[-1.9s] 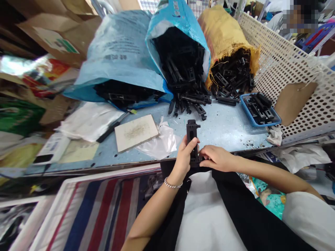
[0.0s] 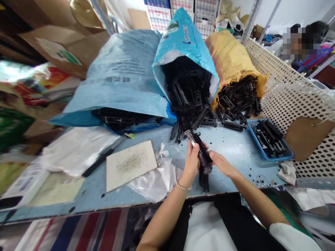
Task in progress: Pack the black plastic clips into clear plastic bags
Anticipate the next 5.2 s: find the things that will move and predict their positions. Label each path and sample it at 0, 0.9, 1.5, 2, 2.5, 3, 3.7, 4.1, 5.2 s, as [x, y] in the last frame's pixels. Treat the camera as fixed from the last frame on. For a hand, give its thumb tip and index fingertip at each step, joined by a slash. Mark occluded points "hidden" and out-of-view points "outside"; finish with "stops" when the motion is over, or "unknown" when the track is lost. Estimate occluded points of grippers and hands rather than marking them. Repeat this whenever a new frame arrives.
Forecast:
black plastic clip pair: [199, 150] [187, 166] [194, 166] [218, 175] stops
black plastic clip pair: [233, 126] [233, 126] [233, 126] [224, 138] [201, 165] [193, 166] [208, 180] stops
black plastic clip pair: hidden hidden hidden hidden hidden hidden [201, 128] [192, 159] [202, 181]
left hand: [197, 144]/[199, 141] [188, 154]/[190, 151] [191, 160]/[191, 157] [196, 166]/[196, 158] [203, 160]/[203, 151] [194, 152]/[191, 147] [196, 159]/[192, 151] [196, 152]/[200, 144] [193, 165]/[189, 158]
right hand: [211, 151]/[207, 159] [197, 169]/[200, 164] [214, 141]/[214, 141] [225, 138]/[222, 139] [206, 156]/[208, 156] [195, 184]/[201, 181] [200, 122]/[197, 128] [205, 159]/[206, 166] [209, 130]/[208, 125]

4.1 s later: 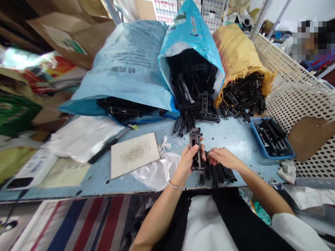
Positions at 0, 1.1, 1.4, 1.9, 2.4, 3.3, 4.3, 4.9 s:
black plastic clip pair: hidden [207, 117] [212, 121] [203, 147] [197, 154] [187, 158] [191, 156] [180, 156]
left hand: [199, 145]/[203, 138] [195, 158]/[191, 152] [192, 160]/[188, 150] [205, 150]/[200, 137] [198, 157]/[191, 141] [188, 155]/[182, 146] [171, 163]/[174, 165] [172, 165]/[171, 168]
right hand: [207, 153]/[207, 160] [213, 126]/[211, 121] [215, 123]/[216, 122] [215, 144]/[213, 145] [203, 146]/[206, 150] [204, 173]/[205, 173] [192, 172]/[191, 167] [185, 168]/[183, 168]

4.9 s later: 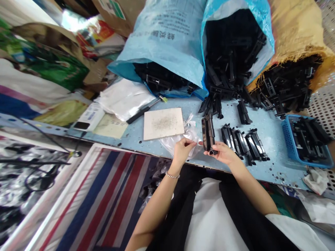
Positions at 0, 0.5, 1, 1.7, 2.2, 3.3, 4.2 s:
black plastic clip pair: [228, 136] [228, 136] [228, 136] [229, 134] [202, 150] [211, 140] [205, 136]
black plastic clip pair: [208, 135] [207, 130] [203, 150] hidden hidden hidden hidden
left hand: [196, 142]/[194, 145] [180, 144]/[186, 143] [187, 152]/[192, 136] unknown
right hand: [211, 147]/[208, 146] [210, 141]/[212, 142] [209, 154]/[202, 160] [221, 146]/[219, 138] [212, 142]/[198, 140] [213, 148]/[211, 151] [204, 142]/[202, 143]

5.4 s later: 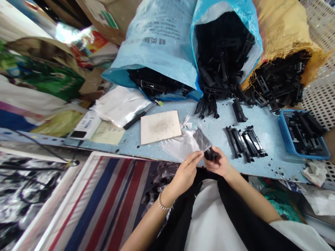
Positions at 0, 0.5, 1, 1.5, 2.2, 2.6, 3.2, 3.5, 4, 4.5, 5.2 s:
black plastic clip pair: [247, 144] [247, 144] [247, 144] [247, 144] [247, 144] [247, 144] [247, 144] [247, 144] [236, 146] [214, 143] [196, 140]
black plastic clip pair: [234, 142] [234, 142] [227, 144] [219, 141] [204, 141] [211, 137] [208, 149] [171, 196] hidden hidden hidden
black plastic clip pair: [207, 147] [192, 166] hidden hidden hidden hidden hidden hidden hidden hidden hidden
clear plastic bag: [202, 141] [186, 151] [165, 186] hidden hidden hidden hidden hidden hidden hidden hidden
clear plastic bag: hidden hidden [183, 146] [186, 143] [183, 143] [190, 144] [202, 145] [165, 178] hidden hidden hidden
left hand: [192, 165]/[204, 154] [191, 172]/[196, 161] [174, 190]/[173, 193] [194, 147]/[194, 150] [193, 151]/[187, 154] [184, 149]/[189, 147] [201, 165]/[213, 150] [167, 193]/[182, 183] [178, 183]/[177, 183] [190, 142]/[191, 146] [192, 147]/[189, 149]
right hand: [210, 147]/[205, 157] [203, 164]/[191, 162] [234, 149]/[235, 145] [220, 147]/[219, 149] [204, 148]/[202, 151] [213, 144]/[212, 147] [208, 156]/[208, 160] [231, 153]/[227, 149] [238, 155]/[241, 148] [218, 153]/[214, 152] [203, 148]/[199, 148]

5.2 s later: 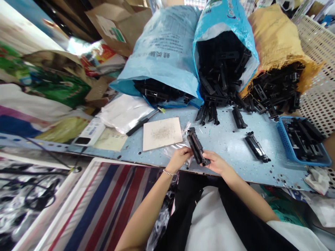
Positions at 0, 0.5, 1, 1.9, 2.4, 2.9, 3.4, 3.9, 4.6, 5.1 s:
black plastic clip pair: [197, 147] [204, 145] [214, 146] [214, 152] [206, 145] [157, 195] hidden hidden hidden hidden
clear plastic bag: [183, 153] [188, 152] [197, 150] [202, 141] [202, 142] [160, 209] hidden hidden hidden hidden
clear plastic bag: hidden hidden hidden hidden [223, 155] [219, 154] [218, 148] [219, 149] [223, 144] [219, 145]
left hand: [193, 153]/[191, 155] [191, 152]/[189, 155] [189, 154]/[195, 151] [192, 160]/[200, 153] [202, 167]/[211, 154] [151, 200]/[158, 192] [183, 187]/[183, 191] [214, 151]/[207, 154] [226, 152]/[220, 149] [219, 150]/[212, 151]
right hand: [204, 155]/[201, 155] [209, 152]/[207, 153] [217, 157]/[215, 153] [218, 151]/[207, 154] [205, 160]/[202, 156] [212, 161]/[211, 154] [215, 147]/[216, 150] [220, 142]/[221, 147] [221, 140]/[222, 145] [220, 142]/[220, 147]

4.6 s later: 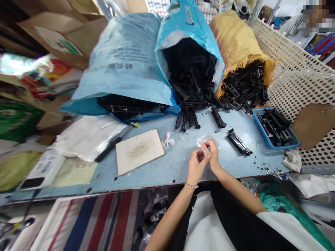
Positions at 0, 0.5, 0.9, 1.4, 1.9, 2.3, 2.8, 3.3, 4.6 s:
black plastic clip pair: [239, 142] [239, 142] [239, 142] [239, 142] [239, 142] [228, 143] [229, 141] [228, 162] hidden
clear plastic bag: [204, 147] [199, 149] [200, 152] [201, 149] [204, 147] [200, 146] [214, 147] [219, 139] hidden
left hand: [208, 155]/[203, 153] [200, 155]/[195, 157] [203, 157]/[197, 159] [197, 154]/[192, 155] [192, 152]/[196, 151] [186, 146]/[189, 143] [200, 149]/[207, 147] [210, 152]/[215, 140] [174, 205]/[174, 207]
right hand: [202, 143]/[204, 148] [200, 147]/[202, 151] [201, 148]/[204, 152] [200, 149]/[203, 150] [218, 141]/[218, 138] [233, 152]/[229, 147] [234, 147]/[233, 148] [231, 169]/[226, 171] [218, 119]/[216, 124]

